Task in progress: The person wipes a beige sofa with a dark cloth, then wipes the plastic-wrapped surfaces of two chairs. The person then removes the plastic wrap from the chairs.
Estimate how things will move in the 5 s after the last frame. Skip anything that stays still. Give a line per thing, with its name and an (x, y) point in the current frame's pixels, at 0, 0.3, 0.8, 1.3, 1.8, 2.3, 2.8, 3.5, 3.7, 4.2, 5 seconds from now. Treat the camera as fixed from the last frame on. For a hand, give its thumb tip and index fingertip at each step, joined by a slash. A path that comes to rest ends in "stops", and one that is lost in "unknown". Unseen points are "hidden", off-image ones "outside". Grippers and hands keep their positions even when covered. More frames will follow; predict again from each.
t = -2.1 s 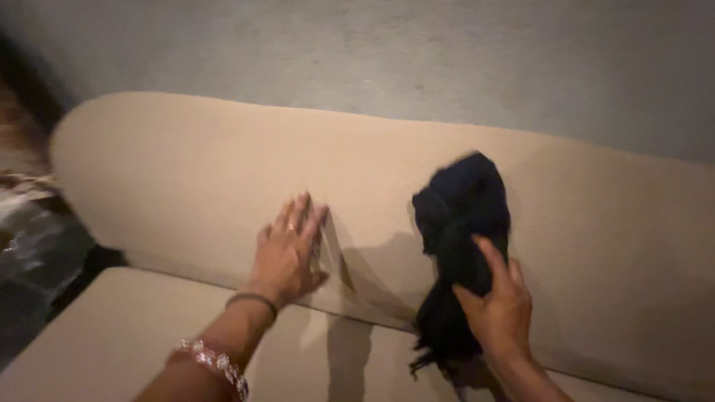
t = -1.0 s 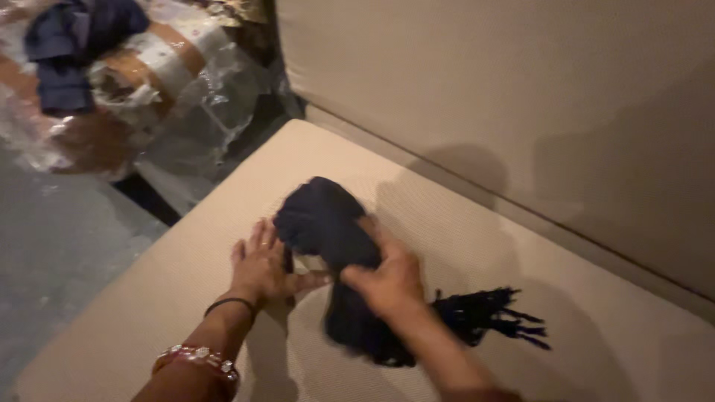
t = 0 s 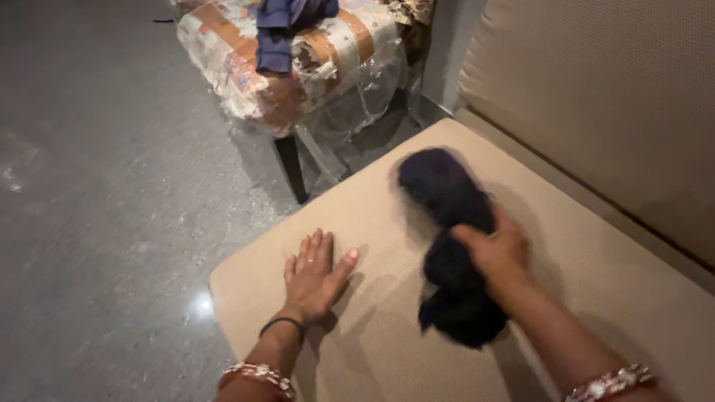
dark fringed cloth: (456, 240) (425, 283) (509, 344) hidden hidden hidden hidden hidden hidden hidden outside
left hand: (358, 254)/(327, 230) (355, 269)/(326, 254) (473, 247)/(504, 258) unknown
right hand: (455, 232)/(484, 205) (414, 300)/(435, 257) outside/(520, 326) unknown

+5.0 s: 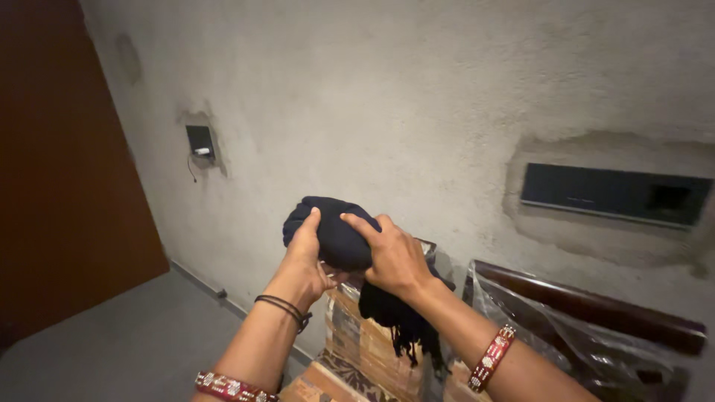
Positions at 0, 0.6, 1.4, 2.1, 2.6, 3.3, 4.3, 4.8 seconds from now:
dark fringed cloth: (344, 243) (374, 216) (384, 217) (360, 229) (400, 243) (403, 250) (396, 261) (367, 242)
left hand: (315, 207)/(337, 228) (340, 196)/(311, 188) (394, 238)/(380, 203) (375, 250)/(358, 233) (401, 276)/(400, 245) (406, 287)/(399, 256) (410, 286)/(394, 281) (384, 264)/(362, 240)
right hand: (366, 268)/(343, 215) (386, 235)/(386, 197) (422, 249)/(428, 237) (419, 246)/(422, 241) (430, 248)/(429, 245) (428, 242)/(427, 239) stops

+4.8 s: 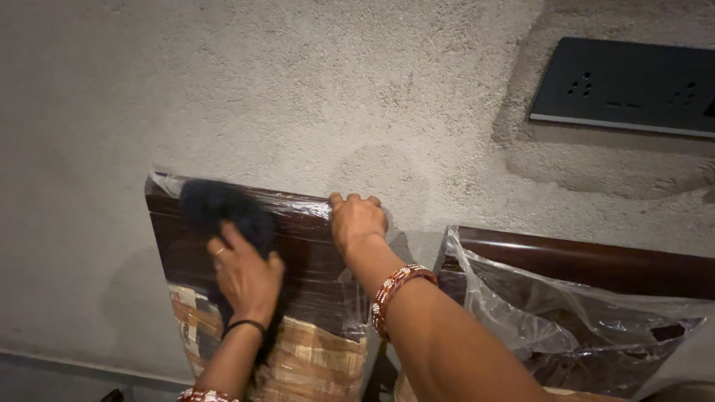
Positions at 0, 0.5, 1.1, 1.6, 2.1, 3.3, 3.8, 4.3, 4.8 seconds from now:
dark fringed cloth: (232, 223) (217, 271) (199, 248) (285, 251) (240, 222) (286, 232) (365, 195) (363, 202) (492, 255)
left hand: (274, 257)/(221, 223) (241, 257)/(183, 253) (235, 279)/(196, 255) (287, 301)/(284, 262) (265, 275)/(238, 234) (266, 217)/(225, 190) (293, 115)/(334, 157) (332, 133)/(346, 167) (530, 201)/(479, 247)
right hand: (343, 212)/(338, 200) (339, 213)/(337, 200) (338, 222)/(337, 195) (341, 221)/(335, 199) (339, 219)/(335, 196) (275, 197)/(314, 179) (334, 208)/(368, 146) (363, 217)/(383, 151) (559, 293)/(564, 212)

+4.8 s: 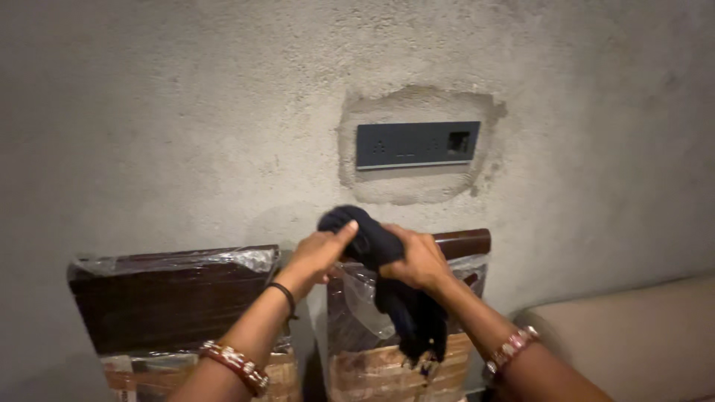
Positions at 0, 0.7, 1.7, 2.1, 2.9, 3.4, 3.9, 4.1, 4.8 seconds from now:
dark fringed cloth: (380, 257) outside outside outside outside outside hidden hidden hidden
left hand: (355, 223)/(343, 255) (313, 369)/(303, 350) outside outside outside outside outside outside outside
right hand: (384, 271)/(382, 224) (372, 394)/(380, 343) outside outside outside outside outside outside outside

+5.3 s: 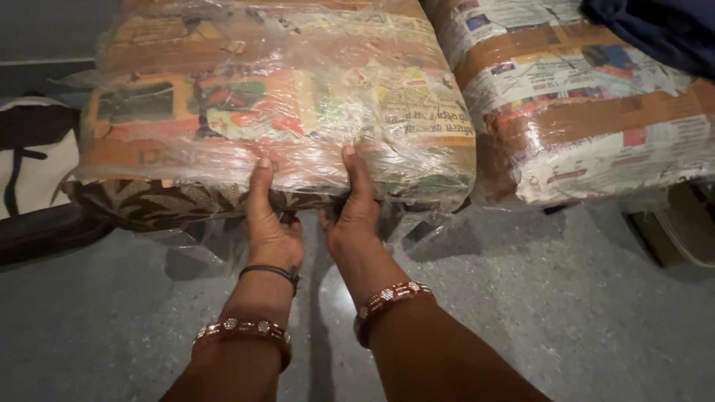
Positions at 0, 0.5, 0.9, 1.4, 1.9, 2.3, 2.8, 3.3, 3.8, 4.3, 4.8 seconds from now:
left hand: (266, 165)/(270, 165) (266, 183)/(269, 182) (267, 207)/(269, 205) (258, 194)/(261, 196) (266, 185)/(268, 186) (266, 181)/(266, 185) (262, 182)/(267, 183) (225, 179)/(238, 182) (240, 171)/(244, 170) (245, 183)/(249, 180) (242, 184)/(247, 185)
right hand: (349, 151)/(345, 159) (348, 167)/(347, 178) (352, 193)/(353, 197) (346, 186)/(347, 189) (356, 174)/(360, 182) (351, 173)/(352, 181) (346, 173)/(352, 182) (352, 171)/(354, 172) (356, 161)/(343, 162) (362, 164)/(348, 170) (362, 167)/(351, 170)

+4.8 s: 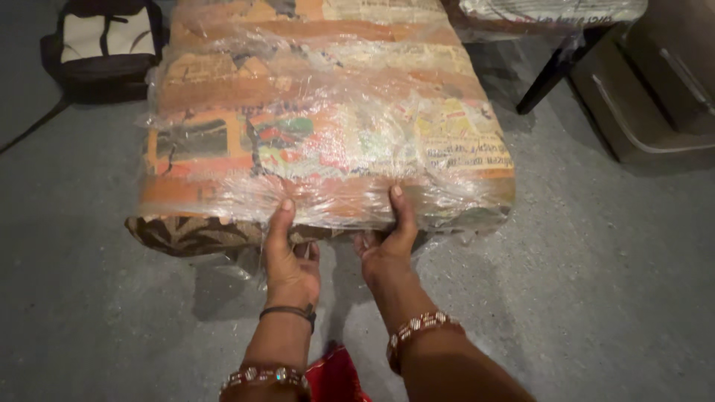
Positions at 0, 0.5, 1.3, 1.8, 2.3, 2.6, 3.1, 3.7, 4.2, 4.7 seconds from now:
plastic-wrapped wooden chair: (324, 112) (324, 112) (324, 112) (324, 112) (324, 112) (360, 33) (433, 88) (480, 93) (486, 174) (485, 347)
left hand: (287, 207)/(285, 204) outside unknown
right hand: (398, 190)/(383, 189) outside unknown

